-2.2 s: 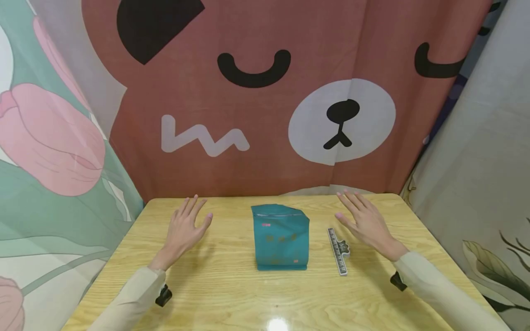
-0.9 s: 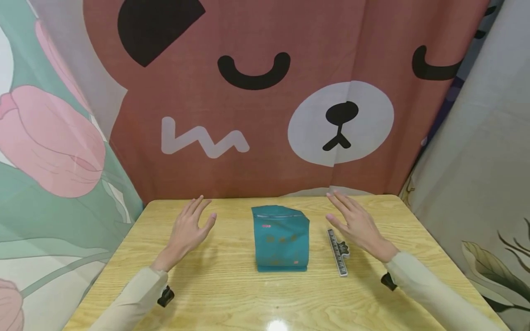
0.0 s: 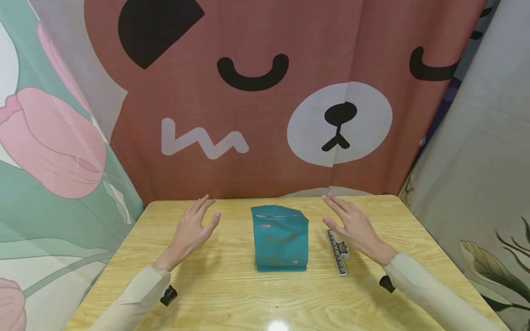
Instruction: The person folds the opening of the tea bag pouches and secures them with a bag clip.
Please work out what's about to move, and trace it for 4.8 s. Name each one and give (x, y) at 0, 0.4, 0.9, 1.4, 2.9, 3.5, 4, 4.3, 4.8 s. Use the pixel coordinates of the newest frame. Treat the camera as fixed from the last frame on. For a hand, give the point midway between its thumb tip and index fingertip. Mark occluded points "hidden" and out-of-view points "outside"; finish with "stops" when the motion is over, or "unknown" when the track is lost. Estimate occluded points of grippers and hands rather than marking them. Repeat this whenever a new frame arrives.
left hand: (220, 208) (222, 207) (226, 206) (231, 205) (252, 204) (264, 205) (275, 206) (282, 207) (289, 209)
right hand: (326, 209) (324, 209) (321, 210) (319, 210) (303, 216) stops

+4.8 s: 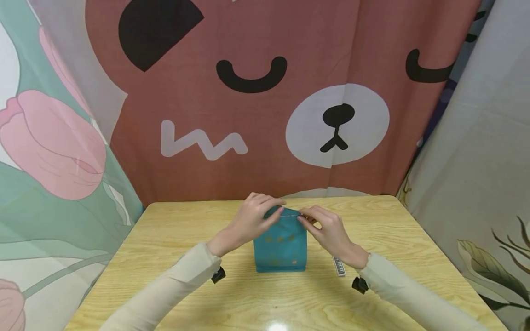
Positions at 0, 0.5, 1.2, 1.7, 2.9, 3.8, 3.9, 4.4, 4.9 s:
left hand: (288, 209) (289, 209) (298, 216) (297, 214) stops

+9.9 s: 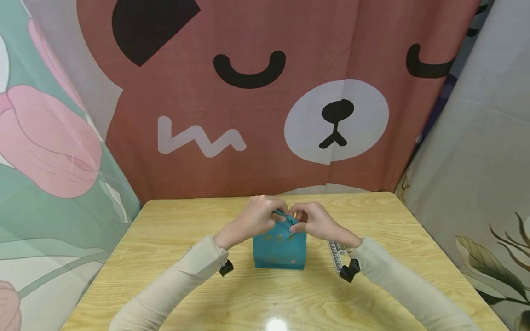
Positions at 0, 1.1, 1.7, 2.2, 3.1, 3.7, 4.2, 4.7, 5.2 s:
right hand: (290, 225) (291, 224) (292, 225) (296, 226) (304, 227) (312, 229) (319, 232) (323, 232) (326, 234)

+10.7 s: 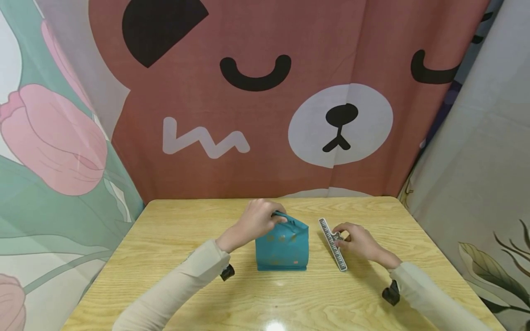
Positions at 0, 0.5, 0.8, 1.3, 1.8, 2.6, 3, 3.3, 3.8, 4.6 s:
silver metal bag clip: (335, 244) (334, 242) (334, 241) (333, 238) (331, 235) (328, 230) (328, 228) (327, 227) (326, 225) (322, 224)
right hand: (336, 238) (335, 236) (336, 236) (337, 233) (334, 232) (333, 229) (334, 226) (334, 225) stops

